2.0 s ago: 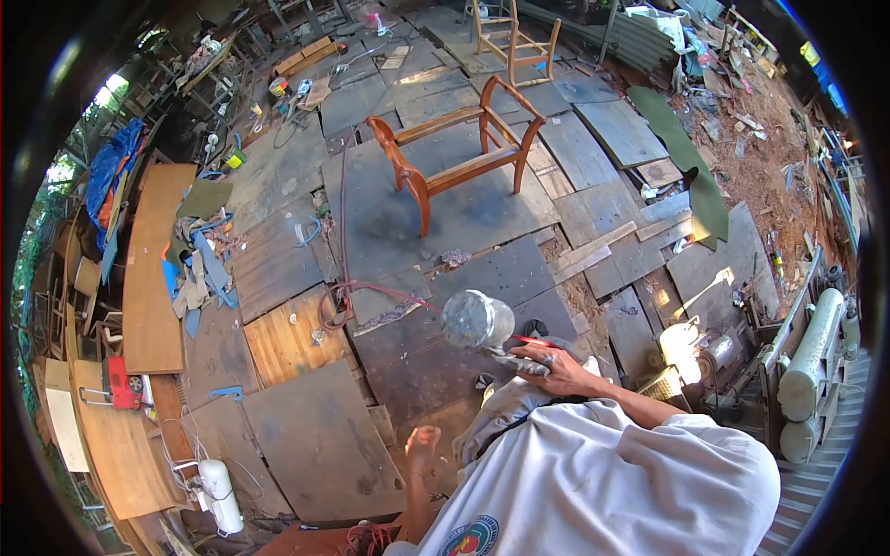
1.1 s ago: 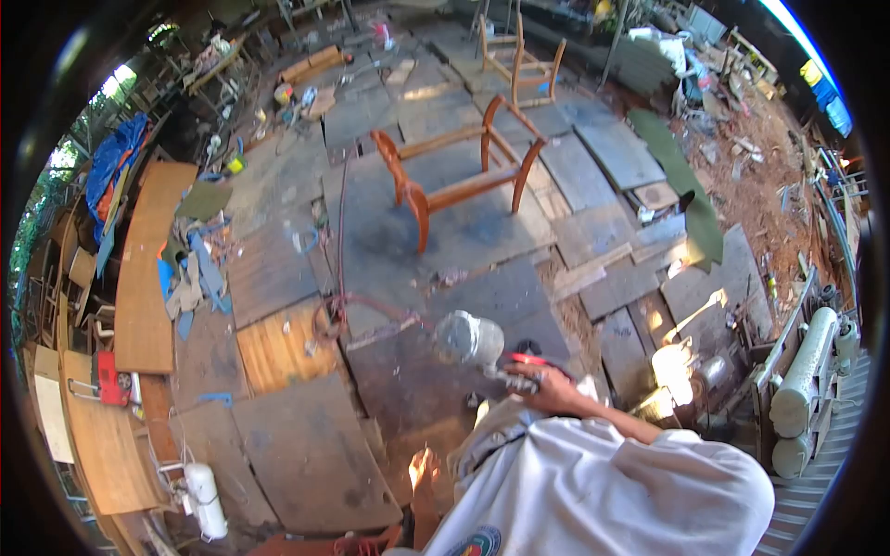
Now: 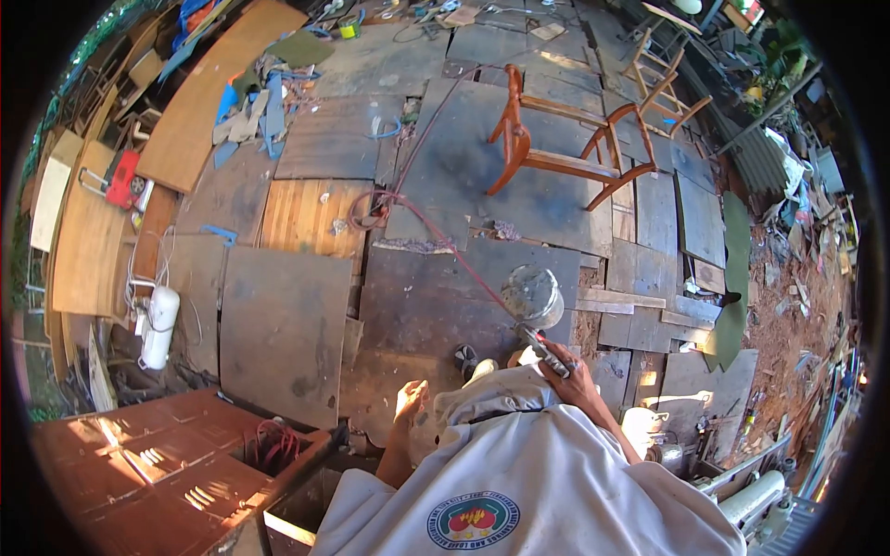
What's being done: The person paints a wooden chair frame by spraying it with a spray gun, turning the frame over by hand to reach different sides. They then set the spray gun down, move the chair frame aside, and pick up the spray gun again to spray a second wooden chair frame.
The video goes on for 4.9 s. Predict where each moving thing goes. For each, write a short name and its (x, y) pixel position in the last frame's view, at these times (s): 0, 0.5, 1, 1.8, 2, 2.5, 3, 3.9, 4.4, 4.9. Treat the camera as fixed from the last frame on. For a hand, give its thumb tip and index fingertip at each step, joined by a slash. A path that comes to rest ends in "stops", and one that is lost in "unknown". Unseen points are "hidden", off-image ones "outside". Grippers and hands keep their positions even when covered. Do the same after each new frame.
metal spray gun with paint cup: (534, 314) (521, 322) (516, 316) (517, 319) (513, 324) (518, 325) (516, 327) (564, 312) (604, 310) (618, 311)
left hand: (427, 383)/(425, 384) (446, 392)/(444, 392) (415, 385)/(415, 386) (428, 381)/(426, 380) (441, 380)/(440, 381) (419, 360)/(418, 362) (425, 375)/(424, 377) (458, 357)/(453, 359) (495, 342)/(487, 341) (518, 338)/(509, 334)
right hand: (539, 368)/(544, 343) (532, 374)/(534, 349) (531, 364)/(531, 340) (533, 367)/(533, 344) (533, 366)/(533, 342) (536, 372)/(535, 349) (533, 372)/(533, 349) (574, 359)/(576, 338) (607, 359)/(609, 336) (620, 362)/(622, 337)

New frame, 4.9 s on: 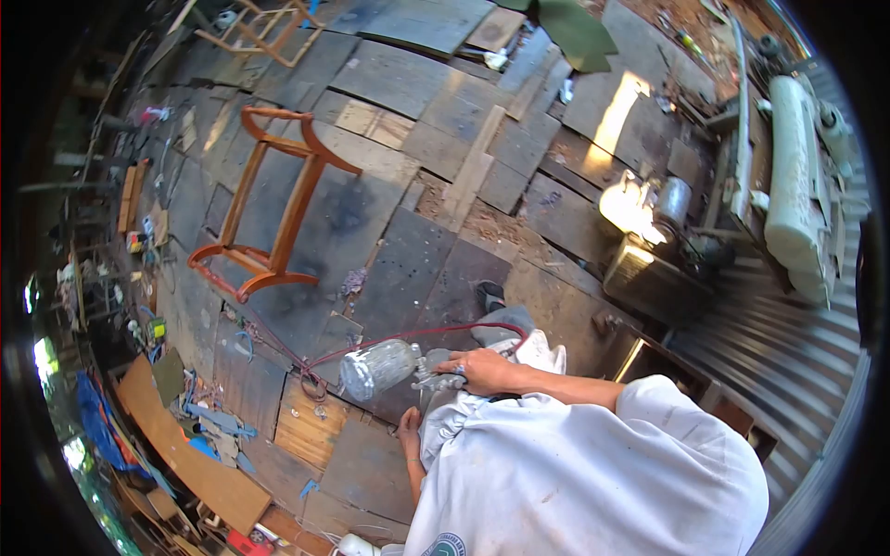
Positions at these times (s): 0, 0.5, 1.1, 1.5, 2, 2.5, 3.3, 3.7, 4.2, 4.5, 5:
metal spray gun with paint cup: (398, 371) (384, 367) (382, 364) (380, 368) (377, 369) (379, 367) (380, 368) (382, 367) stops
left hand: (415, 411)/(413, 406) (405, 417)/(405, 413) (412, 419)/(413, 413) (414, 421)/(414, 417) (413, 421)/(412, 418) (412, 421)/(412, 418) (411, 421)/(411, 420) (411, 421)/(411, 421) (411, 424)/(411, 424) (353, 431)/(356, 439) unknown
right hand: (459, 384)/(432, 370) (431, 393)/(418, 373) (426, 391)/(417, 371) (423, 393)/(414, 374) (422, 396)/(413, 375) (426, 393)/(416, 373) (426, 394)/(413, 374) (427, 394)/(416, 373) (426, 391)/(414, 371) (427, 391)/(416, 371) (432, 386)/(419, 367)

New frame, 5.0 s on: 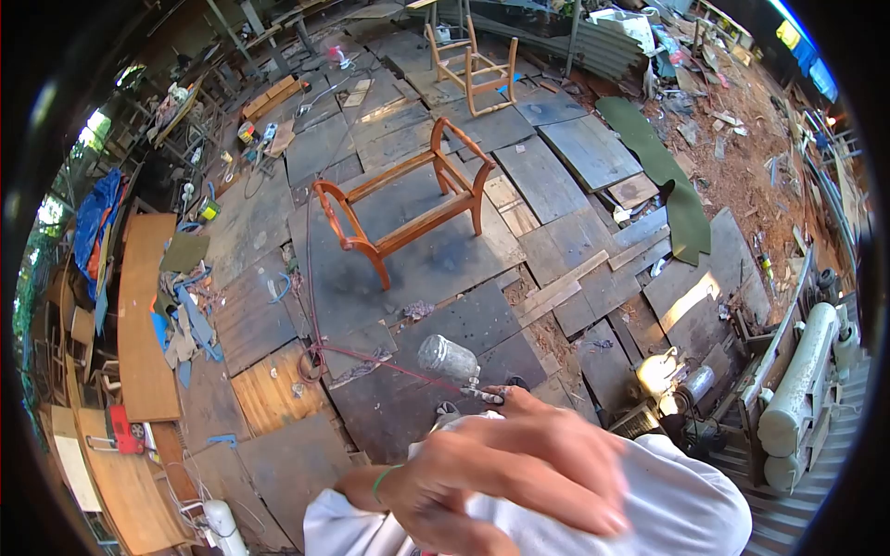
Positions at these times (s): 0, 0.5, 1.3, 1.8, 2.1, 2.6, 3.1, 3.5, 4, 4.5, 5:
metal spray gun with paint cup: (458, 370) (461, 373) (462, 373) (462, 373) (462, 372) (469, 362) (464, 285) (451, 249) (448, 227) (473, 172) (495, 145)
red air hose: (318, 346) (318, 346) (318, 346) (318, 346) (318, 346) (318, 346) (299, 332) (263, 335) (258, 331) (275, 299) (293, 269)
left hand: outside/(587, 525) outside outside outside (614, 443)/(630, 439) (388, 424)/(392, 426) (395, 474)/(400, 476) (306, 458)/(311, 459) (299, 440)/(305, 442) (296, 424)/(303, 429) (300, 365)/(306, 370)
right hand: (484, 408)/(479, 389) (485, 412)/(482, 393) (487, 413)/(485, 395) (489, 414)/(485, 395) (490, 411)/(486, 394) (493, 400)/(489, 381) (459, 334)/(464, 326) (427, 287)/(441, 298) (425, 256)/(440, 275) (450, 199)/(465, 216) (472, 163)/(486, 177)

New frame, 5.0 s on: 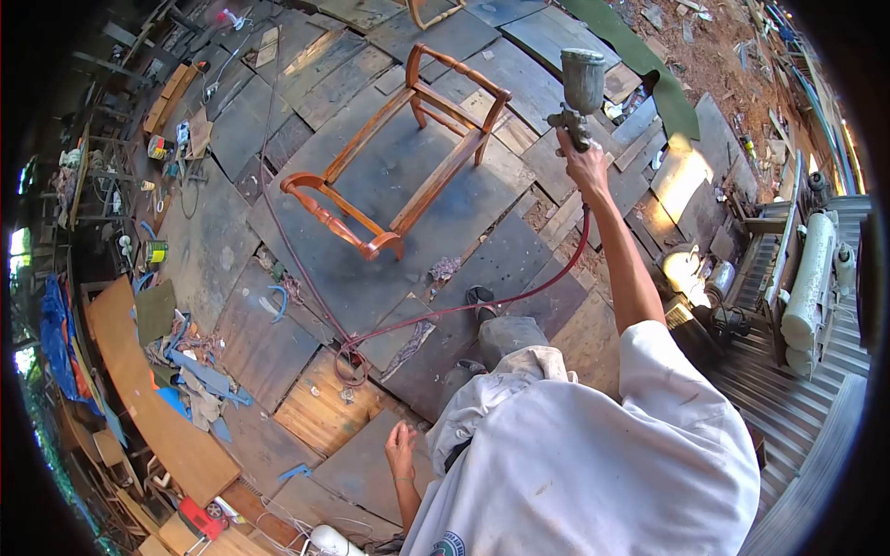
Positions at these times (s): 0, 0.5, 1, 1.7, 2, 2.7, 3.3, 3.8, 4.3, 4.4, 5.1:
metal spray gun with paint cup: (578, 101) (583, 89) (506, 180) (324, 345) (314, 385) (293, 337) (311, 250) (306, 246) (250, 268) (228, 270) (199, 275)
red air hose: (349, 342) (342, 327) (307, 353) (237, 460) (227, 469) (229, 434) (254, 338) (249, 320) (191, 312) (174, 313) (142, 332)
left hand: (403, 426)/(405, 422) (405, 430)/(407, 428) (413, 435)/(416, 432) (390, 428)/(401, 416) (382, 447)/(395, 440) (331, 416)/(335, 400) (302, 423)/(306, 421) (271, 401)/(278, 401) (240, 383)/(247, 384) (230, 375)/(238, 377) (203, 368)/(210, 369)
right hand: (558, 131)/(565, 142) (562, 116)/(568, 133) (500, 226)/(510, 237) (344, 393)/(356, 388) (331, 422)/(347, 420) (303, 376)/(311, 367) (310, 279)/(317, 273) (304, 275)/(311, 269) (243, 301)/(246, 292) (224, 298)/(228, 294) (196, 294)/(210, 295)

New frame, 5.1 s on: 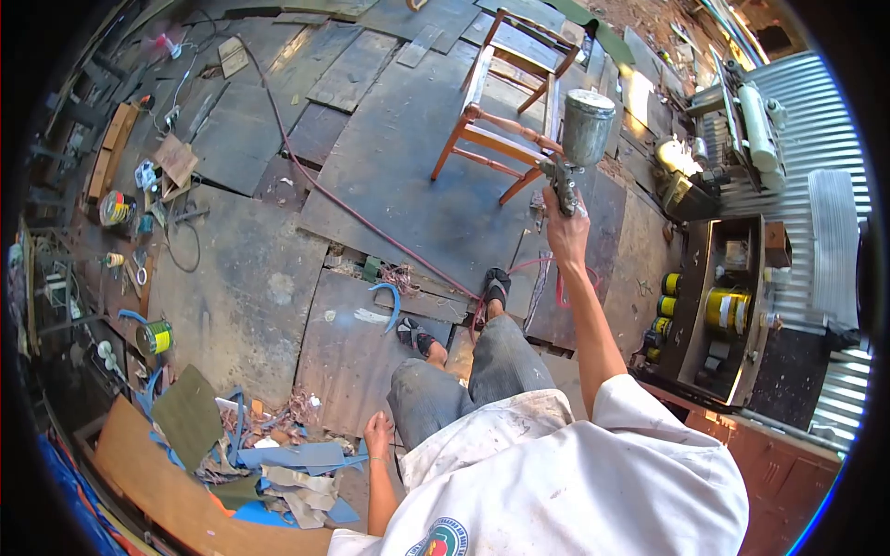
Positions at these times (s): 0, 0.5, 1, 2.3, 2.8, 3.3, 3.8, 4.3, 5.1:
metal spray gun with paint cup: (577, 147) (643, 202) (582, 194) (561, 213) (532, 198) (559, 219) (529, 219) (545, 205) (489, 211)
red air hose: (480, 300) (494, 299) (503, 285) (502, 279) (504, 277) (501, 273) (494, 274) (502, 253) (438, 238)
left hand: (382, 412)/(382, 412) (358, 400)/(358, 399) (364, 392)/(362, 390) (371, 397)/(367, 398) (372, 398)/(368, 399) (379, 401)/(377, 402) (374, 387)/(370, 389) (364, 363)/(363, 364) (279, 334)/(282, 338)
right hand: (549, 187)/(555, 190) (606, 224)/(612, 224) (555, 227)/(558, 231) (535, 229)/(537, 233) (510, 220)/(513, 226) (529, 234)/(538, 234) (509, 235)/(513, 242) (517, 221)/(526, 227) (449, 232)/(462, 234)

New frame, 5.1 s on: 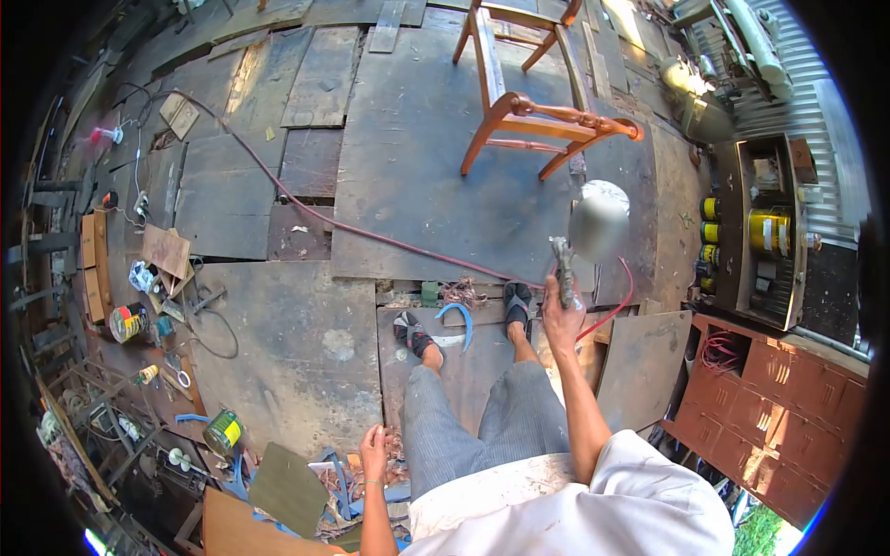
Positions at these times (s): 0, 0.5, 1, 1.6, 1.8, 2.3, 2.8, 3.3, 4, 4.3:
metal spray gun with paint cup: (587, 240) (529, 179) (507, 166) (455, 171) (453, 170) (474, 139) (477, 50) (508, 13) (433, 16) outside
red air hose: (537, 285) (463, 290) (443, 274) (423, 233) (416, 221) (398, 177) (400, 190) (332, 246) (241, 208) (244, 190)
left hand: (381, 428)/(381, 425) (365, 440)/(370, 438) (349, 432)/(353, 429) (303, 389)/(308, 390) (286, 366)/(292, 367) (268, 285)/(267, 274) (361, 309)/(378, 295) (284, 248)/(285, 253) (244, 189)/(248, 191) (254, 164)/(260, 161)
right hand: (550, 278)/(560, 272) (474, 231)/(491, 228) (454, 210)/(477, 212) (427, 198)/(443, 204) (424, 197)/(439, 205) (407, 163)/(427, 173) (390, 76)/(402, 95) (429, 34)/(441, 58) (389, 31)/(401, 45) (382, 10)/(396, 19)

